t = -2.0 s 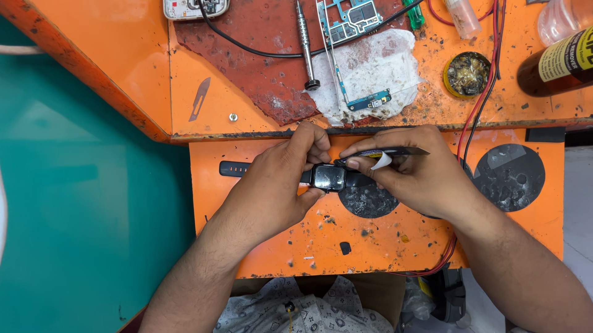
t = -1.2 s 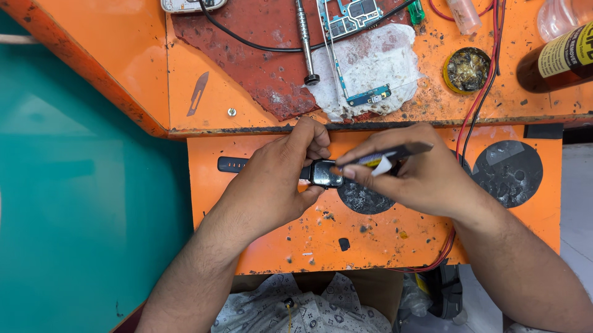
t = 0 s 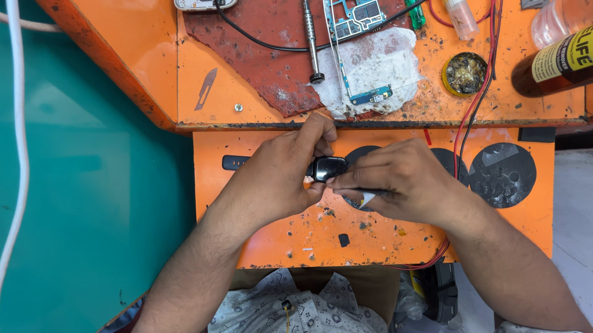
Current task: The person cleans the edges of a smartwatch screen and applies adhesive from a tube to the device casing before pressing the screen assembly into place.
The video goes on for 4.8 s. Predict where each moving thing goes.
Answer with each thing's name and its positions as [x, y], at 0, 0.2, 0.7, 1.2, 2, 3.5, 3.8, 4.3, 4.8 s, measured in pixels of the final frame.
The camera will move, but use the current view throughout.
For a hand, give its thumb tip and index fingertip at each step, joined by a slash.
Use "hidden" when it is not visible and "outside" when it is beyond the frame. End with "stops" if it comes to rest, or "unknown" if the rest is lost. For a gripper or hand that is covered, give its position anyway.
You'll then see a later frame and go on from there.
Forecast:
black smartwatch with strap: [329, 168] [329, 168] [329, 168] [331, 169] [332, 171] [356, 165] [347, 164] [342, 167] [342, 166]
flat metal pry tool with yellow label: [369, 191] [368, 195] [367, 198] [373, 194] [404, 173] [463, 183] [460, 179] [445, 171] [439, 173]
left hand: [325, 183]/[328, 138] [327, 182]/[328, 137] [324, 185]/[328, 139] [324, 186]/[329, 139] [327, 189]/[335, 144] [343, 149]/[353, 149] [329, 129]/[341, 153] [330, 129]/[345, 147] [331, 132]/[348, 154]
right hand: [345, 196]/[337, 184] [347, 202]/[335, 186] [347, 203]/[337, 185] [354, 202]/[344, 187] [362, 179]/[363, 166] [398, 165]/[411, 158] [393, 167]/[402, 157] [385, 164]/[391, 151] [379, 167]/[387, 152]

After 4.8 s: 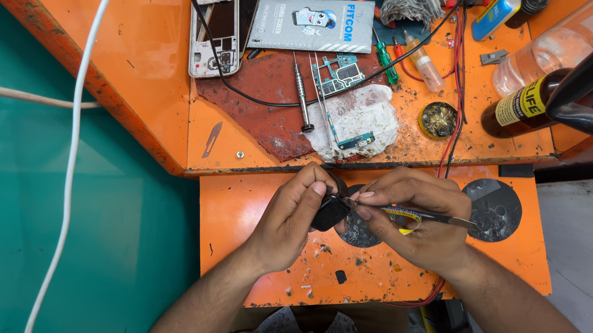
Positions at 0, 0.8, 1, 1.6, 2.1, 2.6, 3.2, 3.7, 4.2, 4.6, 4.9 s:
black smartwatch with strap: [330, 212] [334, 206] [333, 205] [332, 205] [331, 203] [330, 201] [330, 215] [329, 237] [329, 233] [369, 224] [370, 221]
flat metal pry tool with yellow label: [412, 214] [396, 243] [397, 238] [407, 213] [395, 233] [389, 236] [417, 203] [409, 208] [385, 225] [433, 194] [446, 215]
left hand: [318, 183]/[335, 201] [321, 188]/[328, 201] [321, 188]/[327, 198] [323, 191]/[325, 202] [322, 190]/[324, 197] [322, 191]/[323, 194] [318, 187]/[323, 206] [329, 197]/[338, 219] [325, 188]/[324, 191] [359, 248]/[322, 204] [371, 270]/[346, 244]
right hand: [362, 211]/[366, 198] [353, 217]/[360, 211] [352, 217]/[360, 208] [361, 218]/[360, 207] [348, 212]/[357, 202] [348, 213]/[354, 204] [369, 211]/[369, 200] [363, 207]/[364, 193] [343, 208]/[349, 193] [390, 188]/[398, 174] [403, 195]/[417, 185]

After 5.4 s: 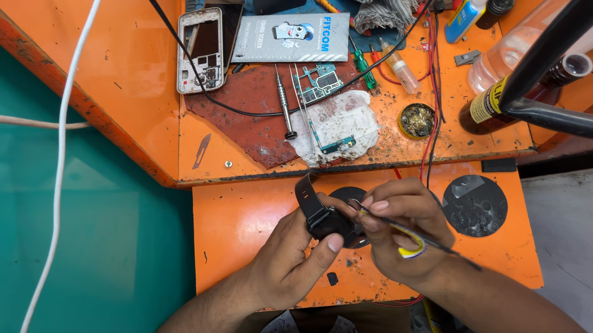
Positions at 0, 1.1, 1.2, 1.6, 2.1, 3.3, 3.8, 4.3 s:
black smartwatch with strap: [331, 225] [320, 217] stops
flat metal pry tool with yellow label: [417, 236] [390, 234] [405, 221] [409, 214] [404, 218] [400, 219] [402, 206] [399, 200]
left hand: [338, 238]/[347, 212] [331, 228]/[334, 205] [330, 230]/[333, 207] [327, 233]/[335, 213] [320, 228]/[333, 211] [303, 223]/[329, 203] [298, 217]/[334, 207] [296, 215]/[331, 209]
right hand: [365, 216]/[380, 206] [345, 219]/[353, 207] [348, 218]/[355, 206] [351, 220]/[356, 208] [349, 221]/[356, 208] [345, 216]/[353, 203] stops

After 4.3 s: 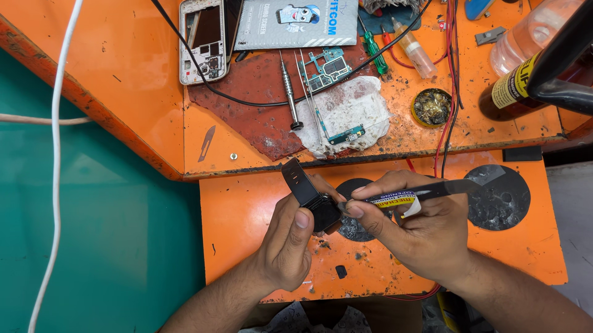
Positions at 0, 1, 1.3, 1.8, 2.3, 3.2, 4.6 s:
black smartwatch with strap: [322, 213] [321, 216] [320, 216] [319, 218] [320, 219] [319, 218] [324, 195]
flat metal pry tool with yellow label: [412, 194] [410, 205] [411, 214] [409, 207] [412, 214] [405, 202] [377, 240]
left hand: [301, 211]/[339, 203] [299, 218]/[337, 201] [301, 219]/[337, 204] [298, 220]/[335, 209] [296, 211]/[335, 214] [295, 204]/[337, 214] [316, 208]/[332, 186]
right hand: [356, 209]/[361, 196] [351, 213]/[358, 199] [352, 215]/[358, 203] [351, 216]/[357, 203] [351, 221]/[358, 207] [351, 217]/[356, 204] [338, 220]/[349, 205]

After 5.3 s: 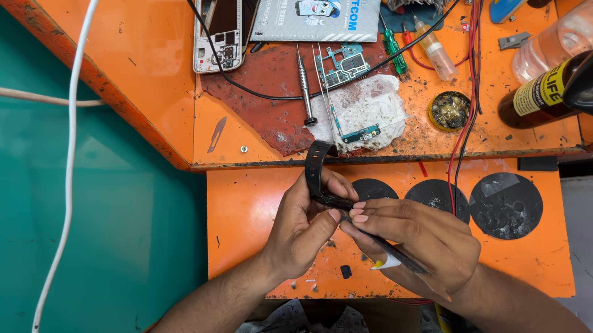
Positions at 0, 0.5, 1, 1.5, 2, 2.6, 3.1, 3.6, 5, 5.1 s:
black smartwatch with strap: [335, 202] [335, 205] [338, 207] [337, 207] [334, 208] [324, 197] [308, 191] [316, 209] [320, 236] [320, 236]
flat metal pry tool with yellow label: [397, 253] [388, 268] [383, 275] [382, 278] [381, 276] [427, 231] [427, 253] [423, 225] [400, 210] [400, 210]
left hand: [332, 215]/[339, 193] [329, 221]/[335, 193] [326, 219]/[339, 193] [321, 219]/[338, 194] [324, 219]/[334, 196] [314, 204]/[322, 182] [297, 195]/[306, 174] [295, 207]/[311, 190] [309, 243]/[326, 206] [310, 243]/[326, 205]
right hand: [348, 234]/[366, 215] [349, 252]/[357, 220] [346, 248]/[353, 225] [347, 248]/[353, 225] [348, 248]/[353, 224] [369, 214]/[384, 202] [379, 246]/[391, 197] [362, 214]/[379, 187] [349, 214]/[352, 189] [349, 213]/[352, 190]

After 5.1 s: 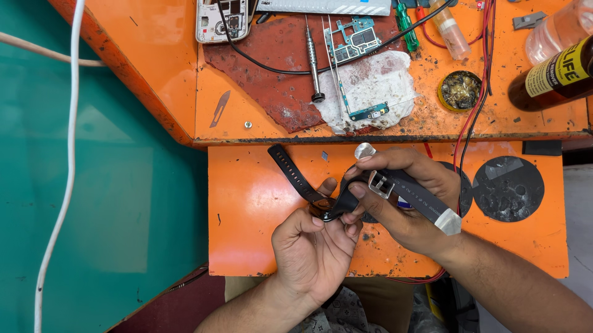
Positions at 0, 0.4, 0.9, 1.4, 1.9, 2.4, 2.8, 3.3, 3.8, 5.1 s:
black smartwatch with strap: [328, 212] [331, 215] [327, 220] [317, 206] [318, 207] [314, 199] [320, 201] [317, 212] [319, 193] [324, 190]
flat metal pry tool with yellow label: [410, 189] [409, 187] [424, 165] [412, 191] [402, 188] [499, 44] [509, 17] stops
left hand: [317, 219]/[334, 182] [321, 221]/[336, 183] [319, 228]/[331, 199] [313, 215]/[318, 197] [315, 215]/[323, 190] [314, 210]/[330, 182] [318, 212]/[334, 197] [306, 219]/[308, 196] [329, 215]/[309, 178] [327, 211]/[319, 179]
right hand: [360, 189]/[364, 165] [361, 189]/[364, 163] [377, 174]/[384, 134] [467, 73]/[484, 47] [393, 199]/[397, 178] [540, 41]/[550, 30] [355, 238]/[348, 191] [330, 251]/[334, 216] [335, 227]/[342, 195] [339, 200]/[345, 186]

